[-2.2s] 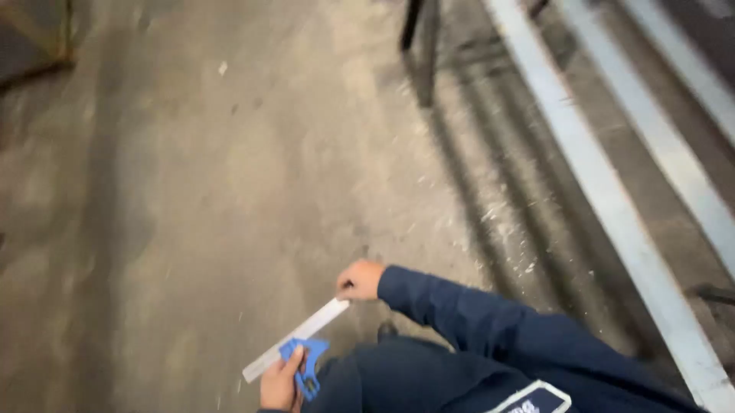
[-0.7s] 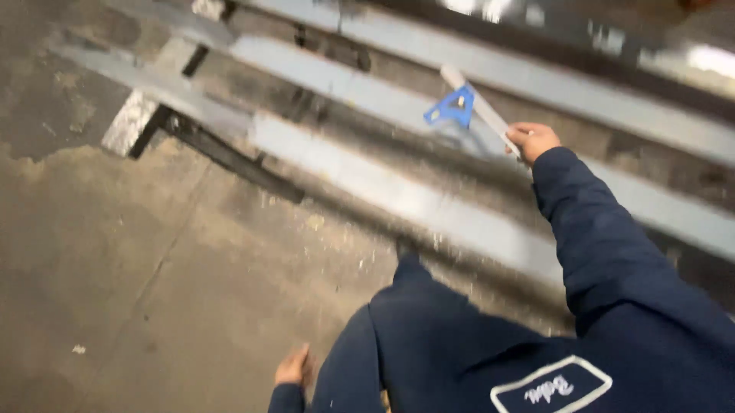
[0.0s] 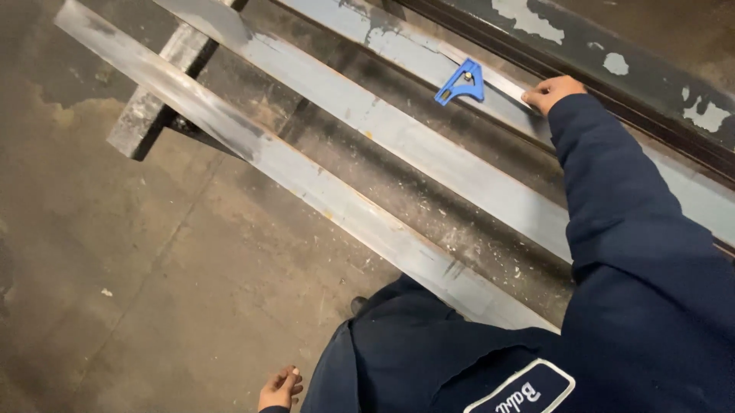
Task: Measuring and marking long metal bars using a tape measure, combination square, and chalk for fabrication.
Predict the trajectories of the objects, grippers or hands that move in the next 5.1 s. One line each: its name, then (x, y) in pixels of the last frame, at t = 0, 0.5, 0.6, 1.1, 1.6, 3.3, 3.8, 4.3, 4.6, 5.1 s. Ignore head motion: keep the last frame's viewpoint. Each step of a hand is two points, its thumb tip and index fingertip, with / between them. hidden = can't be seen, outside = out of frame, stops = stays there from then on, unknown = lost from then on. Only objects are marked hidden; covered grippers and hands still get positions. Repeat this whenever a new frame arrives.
blue and black tape measure with yellow blade: hidden hidden hidden hidden hidden hidden hidden hidden (583, 378) outside
white chalk stick: (531, 155) (511, 111) (505, 108) (497, 101) (501, 103) stops
left hand: (297, 365)/(294, 375) (307, 360)/(307, 362) (308, 355)/(308, 359) (309, 376)/(309, 379) (303, 361)/(302, 363) (381, 334)/(372, 325) unknown
right hand: (521, 94)/(530, 97) (515, 116)/(514, 108) (508, 114)/(503, 107) (502, 105)/(501, 96) (505, 107)/(504, 101) outside outside unknown

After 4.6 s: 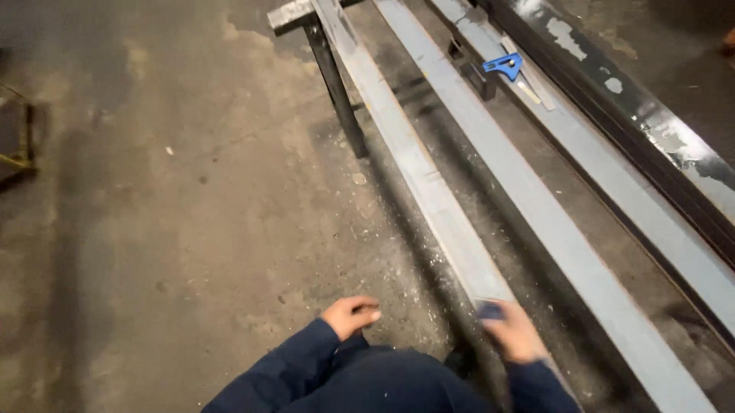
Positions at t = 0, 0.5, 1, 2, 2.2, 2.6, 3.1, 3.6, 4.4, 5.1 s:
blue and black tape measure with yellow blade: (490, 311) (282, 256) (256, 161) (316, 1) outside outside outside (352, 13) (436, 186) (544, 352)
left hand: (376, 315)/(376, 305) (298, 263)/(300, 260) (270, 187)/(267, 191) outside outside outside outside outside (320, 120)/(320, 122) (353, 171)/(352, 176)
right hand: (488, 333)/(487, 316) (293, 278)/(300, 247) (262, 187)/(263, 170) (358, 93)/(365, 87) (358, 101)/(371, 105) (361, 90)/(374, 90) (369, 93)/(383, 90) (378, 131)/(399, 130) (433, 212)/(453, 218) (524, 364)/(548, 367)

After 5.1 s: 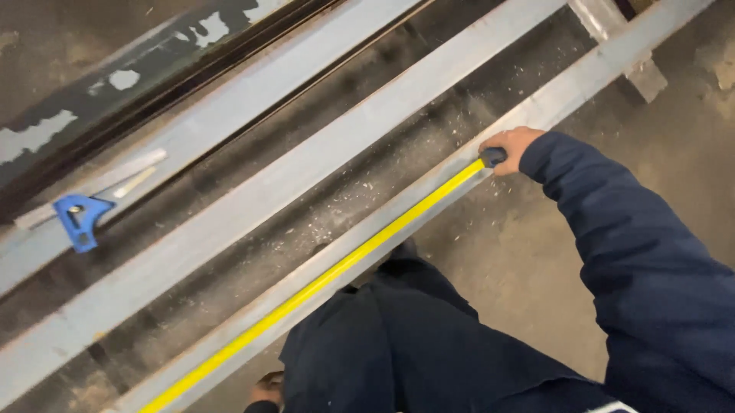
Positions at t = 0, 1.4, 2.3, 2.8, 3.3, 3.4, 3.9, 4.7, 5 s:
blue and black tape measure with yellow blade: (493, 156) (549, 101) (542, 92) (542, 98) (544, 98) (548, 99) (579, 107) hidden hidden
white chalk stick: (134, 182) (134, 182) (134, 182) (134, 182) (134, 182) (134, 182) (134, 182) (134, 182) (161, 160)
left hand: (280, 381)/(285, 378) (402, 371)/(399, 368) (410, 378)/(413, 376) (405, 363)/(402, 362) (407, 369)/(404, 370) (405, 365)/(402, 367) (400, 377)/(392, 367) (373, 397)/(360, 401) outside
right hand: (492, 170)/(481, 148) (536, 110)/(526, 93) (540, 105)/(522, 86) (542, 108)/(522, 90) (540, 111)/(523, 82) (541, 114)/(523, 77) (461, 147)/(444, 133) (157, 190)/(145, 182) (166, 160)/(176, 151)

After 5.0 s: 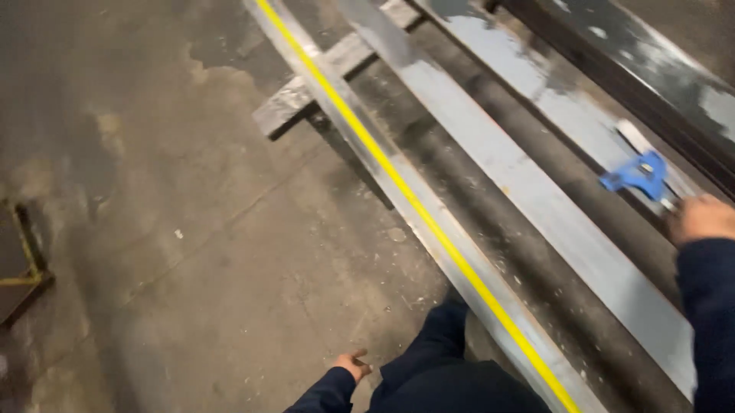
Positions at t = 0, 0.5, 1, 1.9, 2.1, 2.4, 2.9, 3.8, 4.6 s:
white chalk stick: (668, 204) (663, 242) outside outside outside outside outside outside outside
left hand: (373, 367)/(367, 352) (375, 356)/(371, 349) (423, 332)/(416, 334) outside outside (554, 404)/(574, 397) (563, 395)/(559, 391) stops
right hand: (669, 209)/(680, 216) (655, 252)/(664, 248) outside outside outside outside outside outside outside

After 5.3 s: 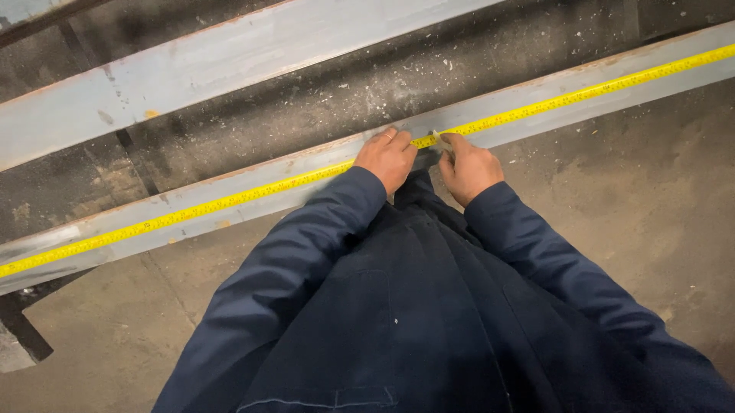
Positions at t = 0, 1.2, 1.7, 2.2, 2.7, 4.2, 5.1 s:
white chalk stick: (438, 138) (437, 138) (438, 138) (437, 138) (436, 138) (488, 185) (497, 173)
right hand: (447, 155)/(446, 140) (445, 156)/(445, 141) (445, 156)/(445, 141) (445, 156)/(444, 142) (443, 157)/(442, 143) (487, 199)/(494, 188) (494, 186)/(500, 178)

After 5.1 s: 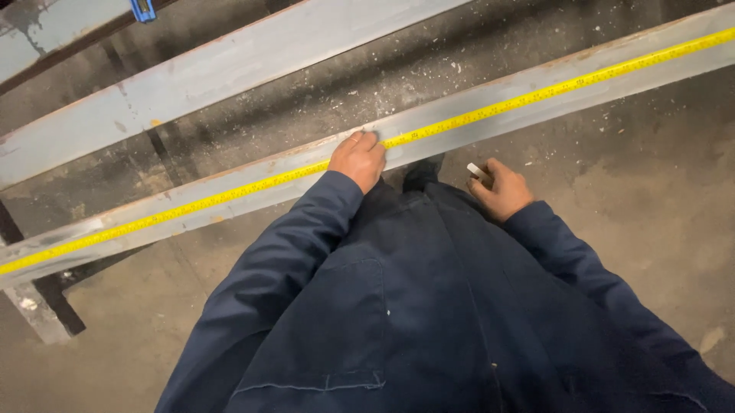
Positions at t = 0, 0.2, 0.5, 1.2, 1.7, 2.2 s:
white chalk stick: (477, 171) (486, 166) (492, 163) (401, 112) (458, 86) (500, 186)
right hand: (472, 183)/(480, 176) (481, 178)/(488, 170) (488, 172)/(492, 167) (402, 125)/(407, 112) (445, 93)/(457, 91) (496, 191)/(496, 194)

